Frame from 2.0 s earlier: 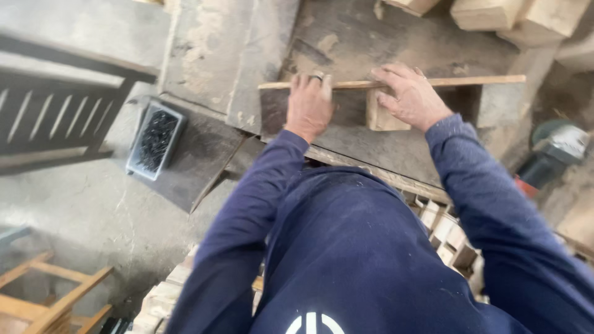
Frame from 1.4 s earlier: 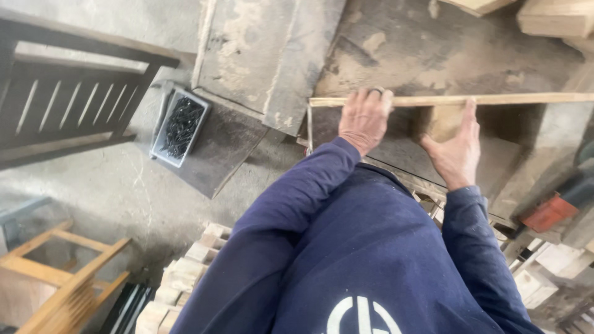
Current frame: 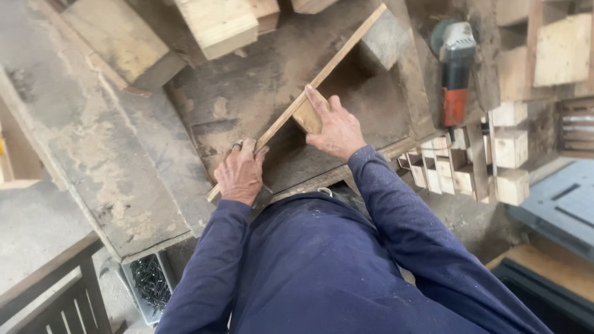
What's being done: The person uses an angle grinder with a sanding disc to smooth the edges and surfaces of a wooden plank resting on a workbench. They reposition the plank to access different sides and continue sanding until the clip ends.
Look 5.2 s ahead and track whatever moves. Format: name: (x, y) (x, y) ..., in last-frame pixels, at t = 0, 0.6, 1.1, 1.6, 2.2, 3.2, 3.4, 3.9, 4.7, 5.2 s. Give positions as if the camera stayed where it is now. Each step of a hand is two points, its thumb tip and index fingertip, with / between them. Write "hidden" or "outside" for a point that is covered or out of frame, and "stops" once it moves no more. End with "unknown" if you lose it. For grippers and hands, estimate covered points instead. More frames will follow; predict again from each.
wooden plank with three blocks: (303, 105) (312, 98) (316, 86) (336, 87) (290, 80) stops
angle grinder with sanding disc: (456, 71) (456, 71) (476, 61) (471, 65) (484, 48) (308, 97) (303, 101) (264, 73) (315, 63) (300, 154)
left hand: (268, 144)/(255, 143) (272, 128)/(241, 118) (431, 58)/outside (428, 62)/outside (306, 99)/(278, 86) (215, 181)/(200, 180) (211, 181)/(202, 180) (332, 139)/(315, 128) (358, 139)/(316, 122) (317, 165)/(319, 156)
right hand: (312, 141)/(312, 87) (353, 120)/(354, 99) (462, 104)/(486, 86) (460, 103)/(474, 91) (469, 84)/(467, 78) (322, 152)/(325, 142) (316, 155)/(317, 139) (299, 120)/(286, 111) (332, 117)/(324, 94) (330, 202)/(330, 173)

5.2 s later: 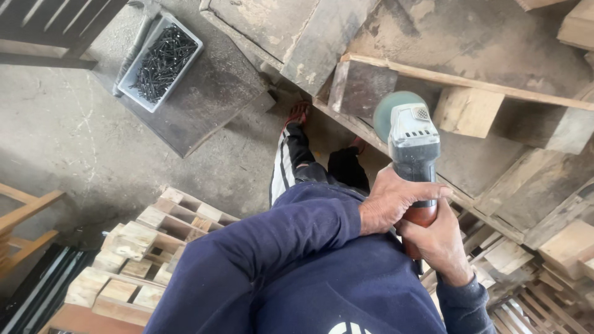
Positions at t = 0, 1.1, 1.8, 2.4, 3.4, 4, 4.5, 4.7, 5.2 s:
angle grinder with sanding disc: (415, 161) (402, 128) (413, 151) (431, 126) (451, 127) (477, 137) (504, 148) (519, 153) (525, 153)
left hand: (441, 192)/(433, 182) (428, 150)/(421, 154) (443, 167)/(432, 160) (461, 144)/(453, 144) (484, 145)/(473, 140) (510, 157)/(497, 153) (538, 169)/(521, 165) (553, 176)/(535, 170) (558, 178)/(540, 177)
right hand: (399, 220)/(412, 197) (400, 194)/(411, 168) (411, 209)/(419, 177) (432, 187)/(442, 157) (453, 188)/(462, 158) (473, 196)/(484, 171) (496, 206)/(506, 185) (511, 210)/(517, 191) (507, 210)/(516, 194)

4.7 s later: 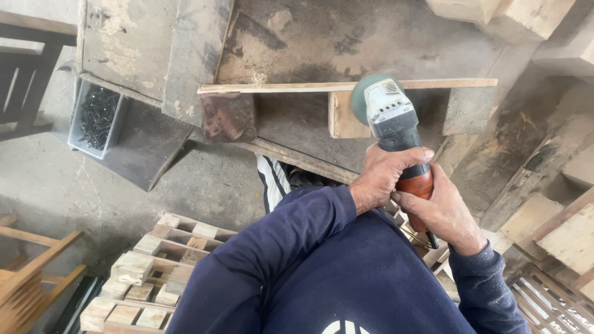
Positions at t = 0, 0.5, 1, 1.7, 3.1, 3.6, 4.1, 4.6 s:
angle grinder with sanding disc: (398, 135) (401, 133) (304, 120) (256, 140) (269, 157) (287, 162) (283, 163) (291, 137)
left hand: (426, 154)/(420, 148) (426, 156)/(422, 156) (327, 136)/(330, 130) (276, 155)/(280, 149) (290, 169)/(290, 161) (309, 175)/(308, 164) (304, 176)/(305, 165) (312, 151)/(313, 147)
right hand: (399, 196)/(414, 172) (393, 197)/(410, 176) (311, 183)/(331, 153) (276, 200)/(292, 163) (292, 211)/(298, 171) (307, 216)/(319, 177) (303, 217)/(318, 180) (307, 201)/(323, 170)

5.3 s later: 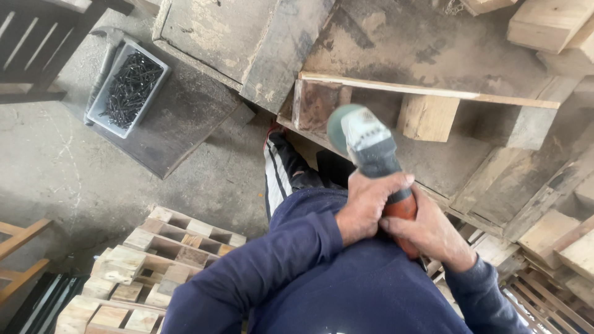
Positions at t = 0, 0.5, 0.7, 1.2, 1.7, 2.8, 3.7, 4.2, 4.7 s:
angle grinder with sanding disc: (377, 158) (369, 145) (368, 158) (369, 156) (359, 129) (342, 153) (373, 159) (381, 141) (367, 143)
left hand: (407, 172)/(400, 164) (397, 164)/(392, 159) (398, 175)/(393, 168) (399, 169)/(393, 163) (386, 151)/(380, 144) (369, 171)/(365, 163) (404, 172)/(397, 166) (405, 169)/(399, 162) (392, 166)/(390, 160)
right hand: (383, 219)/(391, 188) (378, 211)/(389, 184) (375, 222)/(385, 184) (370, 216)/(382, 187) (363, 196)/(375, 170) (351, 218)/(362, 182) (374, 215)/(385, 189) (380, 208)/(391, 184) (371, 208)/(383, 179)

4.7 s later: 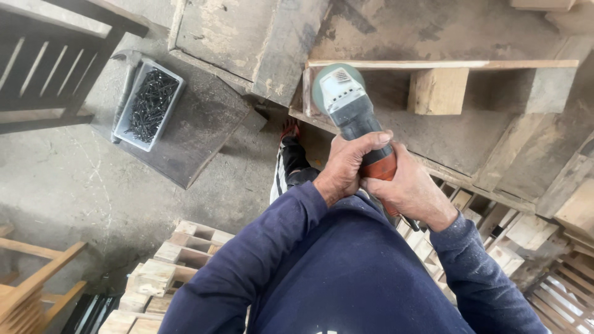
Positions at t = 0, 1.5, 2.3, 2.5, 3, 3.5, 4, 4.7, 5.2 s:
angle grinder with sanding disc: (356, 119) (397, 159) (383, 142) (393, 138) (372, 148) (358, 152) (393, 137) (359, 148) (377, 112)
left hand: (384, 137)/(383, 133) (421, 185)/(415, 171) (409, 166)/(405, 156) (412, 161)/(408, 153) (397, 170)/(394, 160) (383, 172)/(378, 159) (412, 164)/(408, 156) (385, 175)/(380, 167) (399, 136)/(394, 134)
right hand: (369, 184)/(380, 155) (390, 217)/(406, 190) (381, 203)/(401, 173) (384, 198)/(401, 172) (372, 207)/(388, 178) (365, 210)/(380, 176) (384, 202)/(400, 177) (362, 217)/(376, 190) (379, 181)/(392, 155)

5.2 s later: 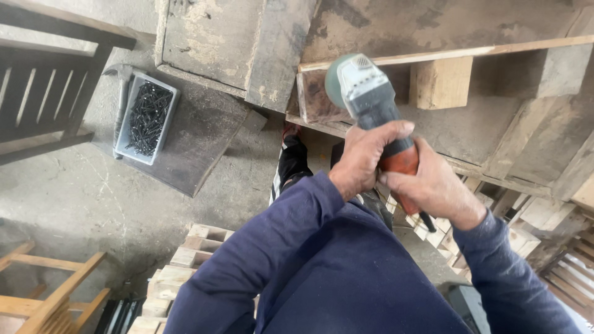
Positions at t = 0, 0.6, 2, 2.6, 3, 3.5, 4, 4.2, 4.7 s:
angle grinder with sanding disc: (375, 109) (403, 96) (542, 93) (512, 89) (587, 84) outside outside outside (590, 79)
left hand: (401, 132)/(397, 129) (436, 114)/(429, 113) (576, 115)/(558, 118) (549, 106)/(537, 107) outside outside outside outside outside
right hand: (385, 181)/(397, 150) (418, 166)/(429, 140) (527, 156)/(536, 141) (523, 152)/(527, 128) outside outside outside outside outside

